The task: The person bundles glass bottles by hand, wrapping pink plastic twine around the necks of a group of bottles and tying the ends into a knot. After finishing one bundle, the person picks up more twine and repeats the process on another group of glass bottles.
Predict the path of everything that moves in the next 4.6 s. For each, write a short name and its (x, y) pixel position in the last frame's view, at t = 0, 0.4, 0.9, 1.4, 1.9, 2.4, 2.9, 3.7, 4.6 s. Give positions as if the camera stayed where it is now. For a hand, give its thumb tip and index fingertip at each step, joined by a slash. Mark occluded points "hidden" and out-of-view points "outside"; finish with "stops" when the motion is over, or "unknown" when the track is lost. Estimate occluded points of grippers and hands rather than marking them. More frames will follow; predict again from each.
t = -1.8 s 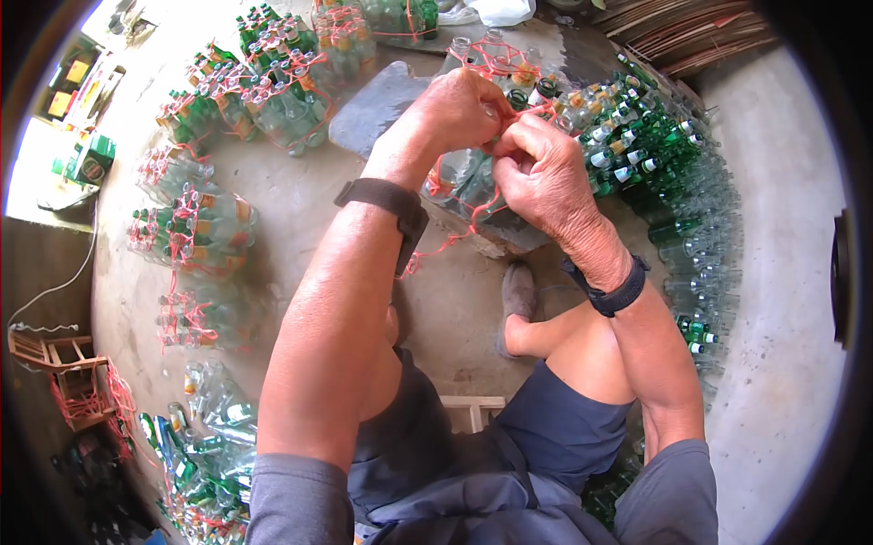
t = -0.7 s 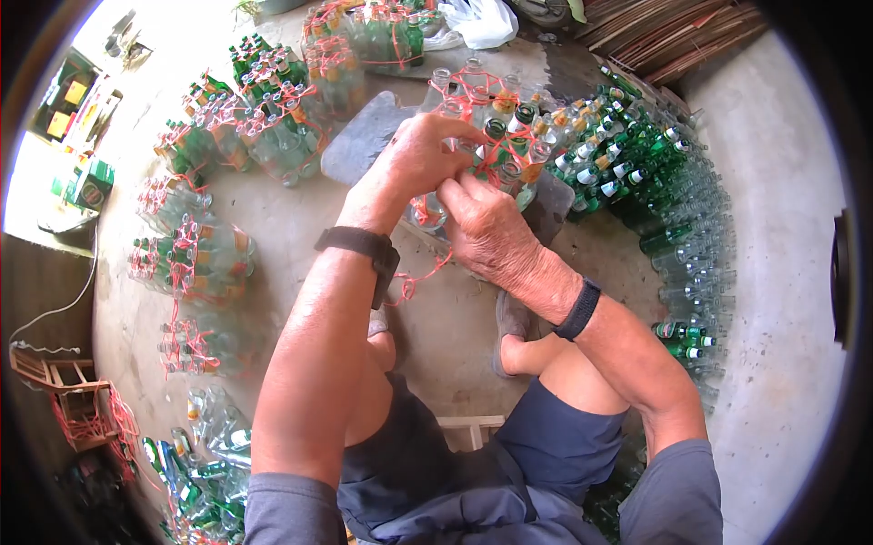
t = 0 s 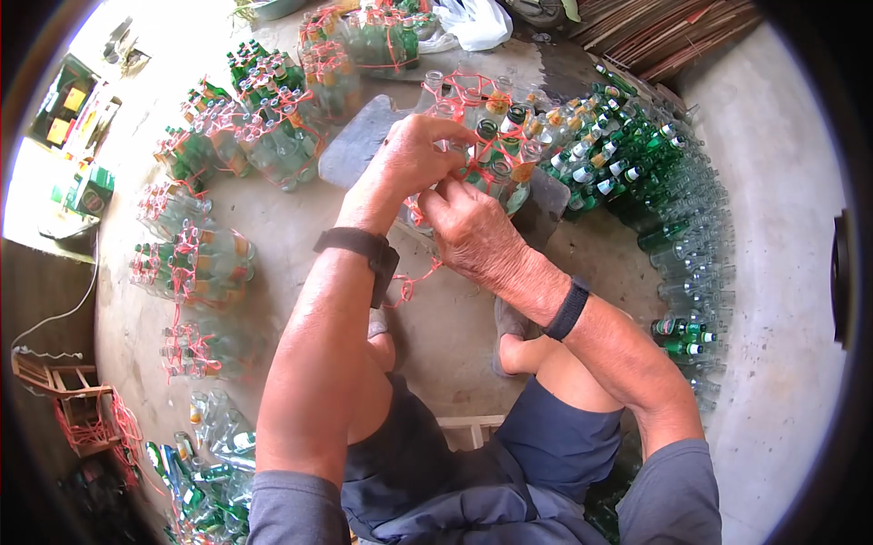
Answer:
pink plastic twine: (461, 166) (462, 166) (459, 160) (452, 190) stops
left hand: (460, 160)/(471, 138) (468, 163)/(472, 138) (458, 160)/(467, 129) (402, 155)/(409, 128) (337, 366)/(343, 329) (326, 424)/(319, 399) (312, 380)/(302, 351) (331, 362)/(321, 350) (300, 426)/(304, 417)
right hand: (441, 216)/(430, 199) (447, 213)/(436, 198) (455, 219)/(446, 205) (599, 240)/(599, 226) (553, 373)/(558, 352) (555, 374)/(563, 348) (551, 352)/(554, 321) (527, 329)/(533, 313) (497, 383)/(495, 366)

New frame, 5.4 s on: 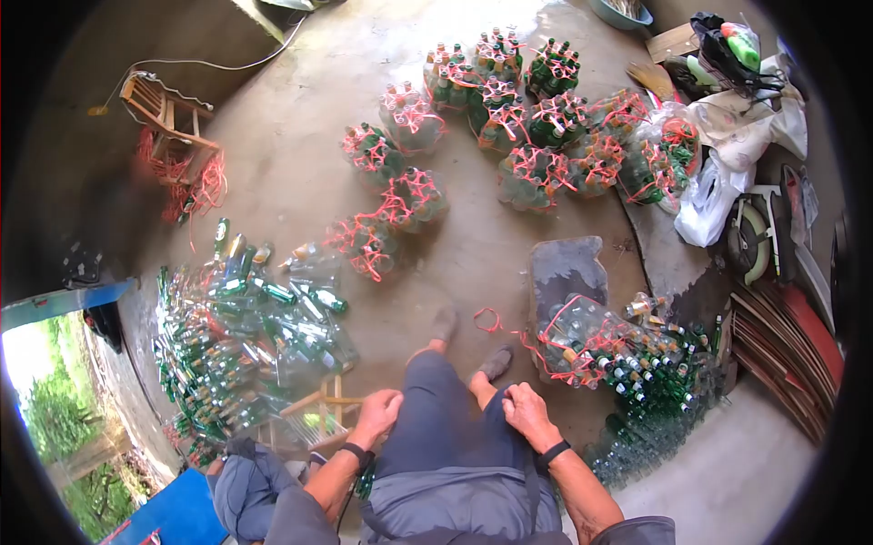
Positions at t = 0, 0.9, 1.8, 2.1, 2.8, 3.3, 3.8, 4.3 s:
left hand: (403, 401)/(402, 397) (352, 343)/(350, 339) (376, 308)/(374, 308) (383, 315)/(382, 316) (405, 289)/(403, 291) (416, 270)/(405, 268) (447, 254)/(437, 255) (456, 248)/(446, 250)
right hand: (504, 402)/(508, 397) (482, 311)/(488, 306) (508, 238)/(511, 235) (486, 214)/(489, 212) (496, 150)/(497, 146) (446, 120)/(445, 115) (412, 107)/(392, 100) (417, 111)/(389, 102)

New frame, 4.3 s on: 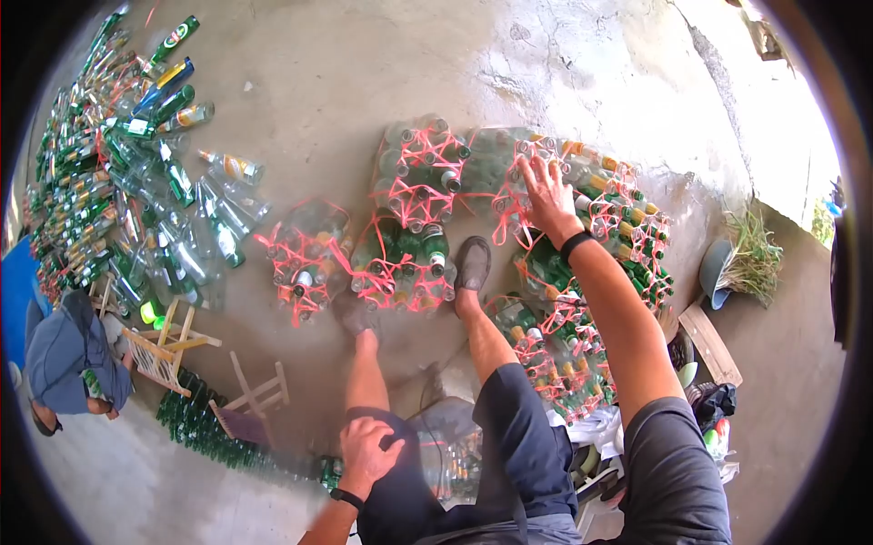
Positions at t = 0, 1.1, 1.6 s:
tied bundle of clear glass bottles: (507, 172) (507, 171) (521, 156)
right hand: (528, 209)/(522, 158) (538, 193)/(522, 159) (548, 168)/(536, 135)

